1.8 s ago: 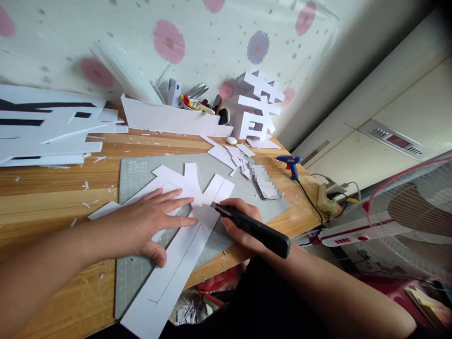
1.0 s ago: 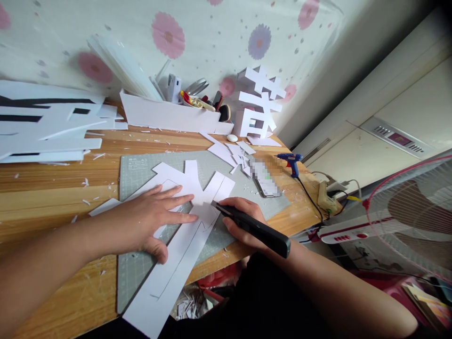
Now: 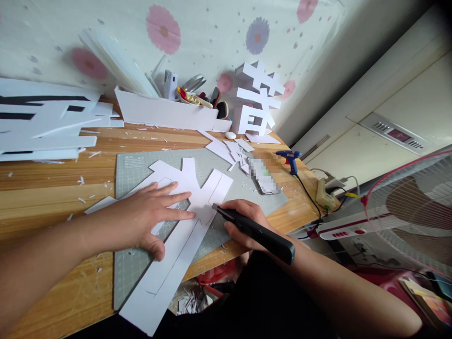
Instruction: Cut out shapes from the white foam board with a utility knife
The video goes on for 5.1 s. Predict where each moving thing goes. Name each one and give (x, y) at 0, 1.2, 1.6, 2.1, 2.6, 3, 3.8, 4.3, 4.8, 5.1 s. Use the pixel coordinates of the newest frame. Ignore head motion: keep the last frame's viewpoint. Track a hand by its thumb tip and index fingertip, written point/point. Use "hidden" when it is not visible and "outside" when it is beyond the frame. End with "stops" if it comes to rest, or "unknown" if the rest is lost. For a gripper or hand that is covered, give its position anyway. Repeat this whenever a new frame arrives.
large white foam board cutout: (186, 223) (188, 222) (187, 221) (187, 222) (188, 222) (187, 223) (187, 214) (183, 210) (188, 204) (191, 211)
black utility knife: (256, 233) (259, 227) (250, 223) (249, 223) (253, 231) (259, 241) (257, 232) (241, 221) (238, 243) (238, 243)
left hand: (169, 263)/(191, 215) (167, 264)/(191, 216) (168, 263)/(192, 216) (170, 263)/(193, 215) (169, 262)/(193, 215) (168, 263)/(192, 215) (171, 210)/(180, 194) (161, 197)/(168, 183) (163, 191)/(169, 175) (166, 194)/(174, 179)
right hand: (227, 224)/(219, 212) (229, 218)/(223, 205) (221, 215)/(215, 203) (221, 216)/(214, 205) (225, 223)/(217, 210) (230, 231)/(222, 216) (228, 222)/(223, 206) (235, 201)/(227, 197) (224, 197)/(223, 192) (226, 195)/(216, 191)

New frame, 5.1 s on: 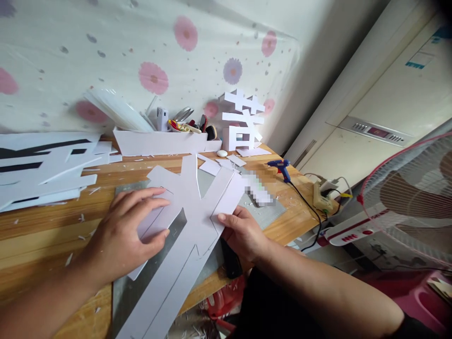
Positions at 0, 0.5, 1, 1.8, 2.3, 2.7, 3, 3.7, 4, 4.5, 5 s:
large white foam board cutout: (186, 235) (187, 237) (185, 235) (177, 222) (176, 221) (175, 219) (175, 220) (180, 242) (178, 242) (178, 240) (178, 238)
black utility knife: (232, 262) (232, 262) (232, 262) (232, 262) (230, 241) (238, 222) (240, 211) (219, 227) (218, 228) (218, 230) (217, 235)
white foam offcut strip: hidden (230, 202) (234, 202) (206, 201) (206, 201) (206, 201) (206, 201) hidden hidden hidden hidden
left hand: (163, 221)/(169, 206) (166, 220)/(171, 194) (164, 218)/(169, 195) (156, 208)/(157, 187) (155, 209)/(159, 187) (155, 208)/(158, 186) (156, 208)/(158, 187) (166, 227)/(174, 199) (166, 225)/(174, 198) (164, 221)/(171, 196) (162, 221)/(168, 194)
right hand: (217, 215)/(210, 211) (215, 219)/(207, 214) (217, 224)/(208, 218) (217, 209)/(219, 215) (216, 232)/(217, 205) (230, 225)/(220, 207) (229, 214)/(228, 205) (217, 229)/(211, 234) (214, 231)/(209, 236) (213, 237)/(204, 232) (212, 256)/(196, 229)

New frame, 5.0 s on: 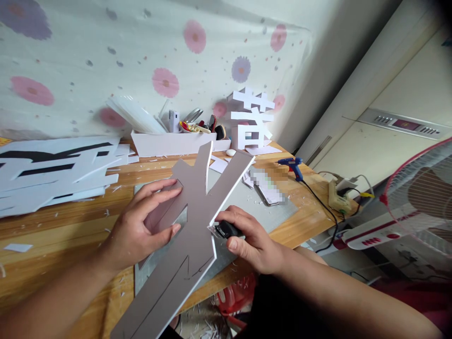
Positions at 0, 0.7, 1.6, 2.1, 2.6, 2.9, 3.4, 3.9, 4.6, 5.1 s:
large white foam board cutout: (191, 233) (193, 235) (191, 228) (192, 233) (190, 229) (193, 224) (196, 227) (194, 220) (195, 222) (156, 211)
black utility knife: (229, 230) (230, 228) (231, 220) (230, 230) (232, 240) (239, 225) (243, 223) (235, 227) (239, 229) (218, 224)
left hand: (176, 216)/(181, 191) (177, 218)/(183, 195) (174, 213)/(180, 191) (179, 222)/(186, 197) (176, 217)/(183, 194) (172, 211)/(180, 192) (175, 210)/(181, 193) (172, 206)/(177, 189) (176, 217)/(180, 189) (142, 196)/(150, 179)
right hand: (224, 250)/(208, 224) (221, 250)/(211, 227) (232, 223)/(219, 226) (229, 224)/(224, 238) (229, 226)/(222, 245) (226, 230)/(218, 220) (221, 224)/(230, 223) (207, 241)/(222, 236) (214, 233)/(225, 231) (210, 232)/(200, 224)

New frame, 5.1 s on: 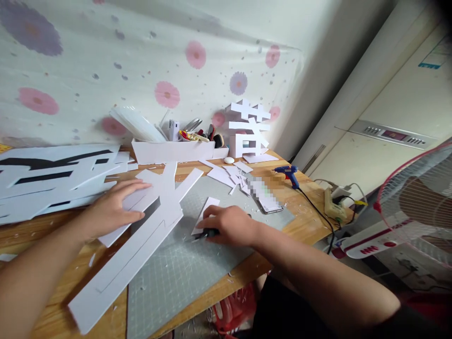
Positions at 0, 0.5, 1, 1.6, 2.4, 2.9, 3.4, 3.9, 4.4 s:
large white foam board cutout: (154, 219) (169, 243) (167, 252) (158, 255) (159, 233) stops
black utility knife: (215, 233) (240, 210) (250, 218) (240, 221) (256, 189) (245, 196) (242, 209) (239, 214) (239, 220)
white foam offcut strip: (207, 213) (230, 211) (232, 208) (233, 203) (236, 197) stops
left hand: (141, 204)/(149, 186) (145, 225)/(166, 209) (146, 231)/(171, 217) (157, 232)/(172, 215) (203, 268)/(210, 229) (203, 262)/(209, 225) (203, 258)/(210, 223) stops
right hand: (208, 241)/(198, 232) (232, 214)/(227, 211) (240, 220)/(227, 211) (227, 217)/(214, 191) (229, 194)/(230, 194) (217, 200)/(222, 197) (214, 209)/(215, 205) (213, 212)/(215, 209) (214, 216)/(218, 215)

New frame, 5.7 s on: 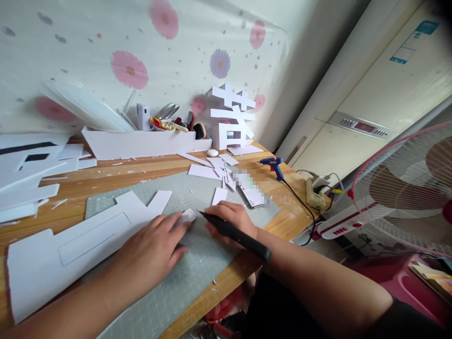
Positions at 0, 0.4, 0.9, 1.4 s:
black utility knife: (237, 236) (218, 221) (228, 234) (228, 234)
left hand: (179, 243)/(190, 225) (173, 230)/(185, 224) (179, 232)/(193, 220) (178, 232)/(195, 222)
right hand: (205, 227)/(201, 217) (218, 199)/(204, 196) (196, 205)/(195, 197) (202, 203)/(202, 198)

